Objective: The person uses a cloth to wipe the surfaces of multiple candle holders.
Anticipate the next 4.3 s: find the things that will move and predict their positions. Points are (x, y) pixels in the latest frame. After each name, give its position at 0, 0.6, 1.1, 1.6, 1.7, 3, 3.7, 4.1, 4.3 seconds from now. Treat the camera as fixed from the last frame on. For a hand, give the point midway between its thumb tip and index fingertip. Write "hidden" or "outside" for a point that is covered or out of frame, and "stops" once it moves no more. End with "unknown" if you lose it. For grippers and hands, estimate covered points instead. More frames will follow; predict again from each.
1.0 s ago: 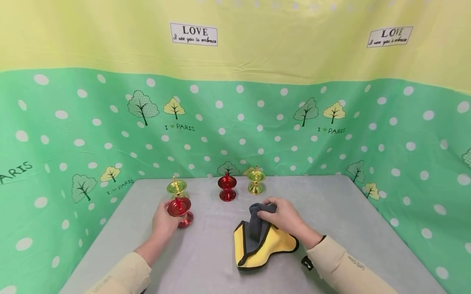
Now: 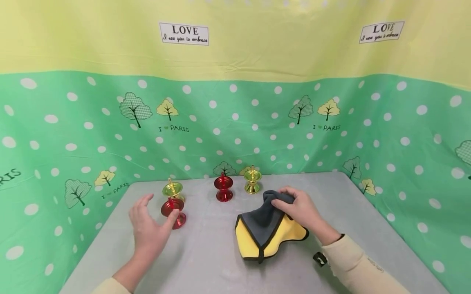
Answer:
gray and yellow cloth: (268, 226) (281, 220) (281, 224) (277, 227) (277, 228) (253, 219) (252, 229) (256, 221) (255, 224)
red metal candle holder: (224, 188) (224, 188) (224, 188) (224, 187) (225, 187) (226, 201) (223, 208) (218, 206) (208, 210)
left hand: (161, 204) (213, 185) (219, 184) (220, 184) (221, 183) (234, 200) (232, 214) (224, 211) (215, 203)
right hand: (271, 200) (286, 193) (285, 196) (278, 198) (277, 199) (241, 198) (230, 213) (244, 201) unknown

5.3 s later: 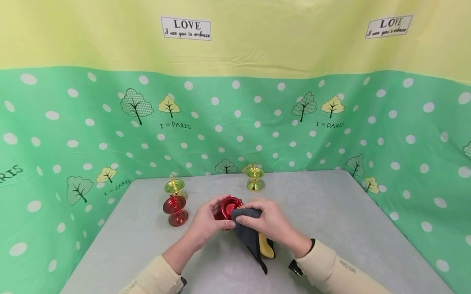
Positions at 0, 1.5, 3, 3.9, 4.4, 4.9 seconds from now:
gray and yellow cloth: (251, 237) (253, 238) (253, 243) (258, 243) (254, 243) (259, 244)
red metal candle holder: (229, 209) (231, 212) (230, 214) (232, 217) (232, 211) (237, 229)
left hand: (230, 210) (232, 214) (232, 215) (231, 206) (239, 210) (243, 223)
right hand: (235, 217) (239, 216) (241, 214) (244, 211) (244, 209) (244, 205)

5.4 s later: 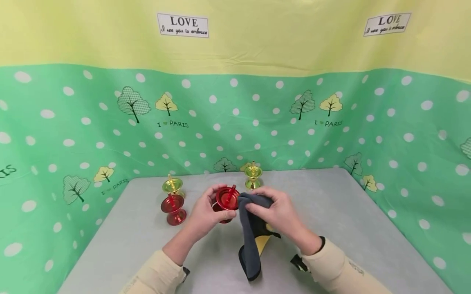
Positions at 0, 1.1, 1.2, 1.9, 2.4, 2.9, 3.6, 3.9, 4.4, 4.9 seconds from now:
gray and yellow cloth: (252, 232) (259, 235) (261, 232) (262, 233) (259, 240) (259, 237) (257, 233) (253, 237) (244, 235) (244, 232)
red metal candle holder: (227, 203) (235, 212) (236, 211) (242, 213) (232, 206) (233, 208) (229, 204) (233, 205) (231, 205) (229, 204)
left hand: (229, 200) (240, 213) (239, 212) (242, 207) (235, 207) (236, 208) (227, 195) stops

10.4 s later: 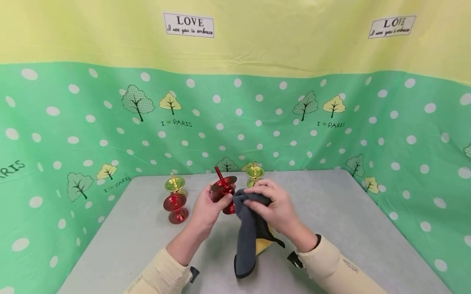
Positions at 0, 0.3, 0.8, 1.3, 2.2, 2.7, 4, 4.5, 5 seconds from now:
gray and yellow cloth: (249, 231) (255, 230) (258, 233) (258, 236) (256, 235) (255, 236) (263, 239) (259, 241) (260, 243)
red metal candle holder: (226, 194) (234, 199) (236, 200) (236, 200) (235, 203) (235, 198) (238, 216) (232, 198) (237, 208)
left hand: (229, 190) (234, 193) (236, 195) (236, 192) (232, 195) (228, 189) (242, 211) (232, 193) (240, 203)
right hand: (242, 199) (248, 196) (247, 199) (248, 200) (245, 201) (249, 199) (248, 206) (247, 206) (246, 211)

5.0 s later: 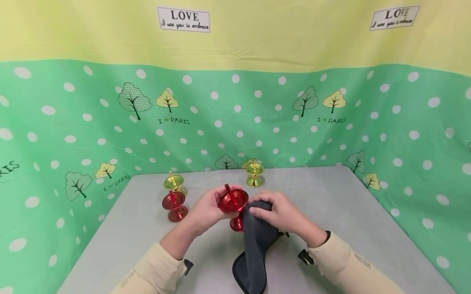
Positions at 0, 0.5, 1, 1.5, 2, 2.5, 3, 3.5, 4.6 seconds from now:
gray and yellow cloth: (258, 242) (257, 244) (283, 218) (294, 221) (289, 224) (287, 221) (290, 220) (290, 224) (259, 225)
red metal candle holder: (235, 207) (220, 182) (207, 180) stops
gold metal candle holder: (255, 173) (255, 173) (255, 173) (255, 173) (255, 173) (255, 173) (255, 173) (255, 173) (237, 195)
left hand: (237, 202) (216, 178) (201, 179) (202, 180) (202, 180) (211, 177) (244, 173) (250, 169) (243, 196)
right hand: (244, 210) (242, 213) (283, 187) (301, 193) (297, 198) (294, 193) (299, 194) (297, 198) (248, 197)

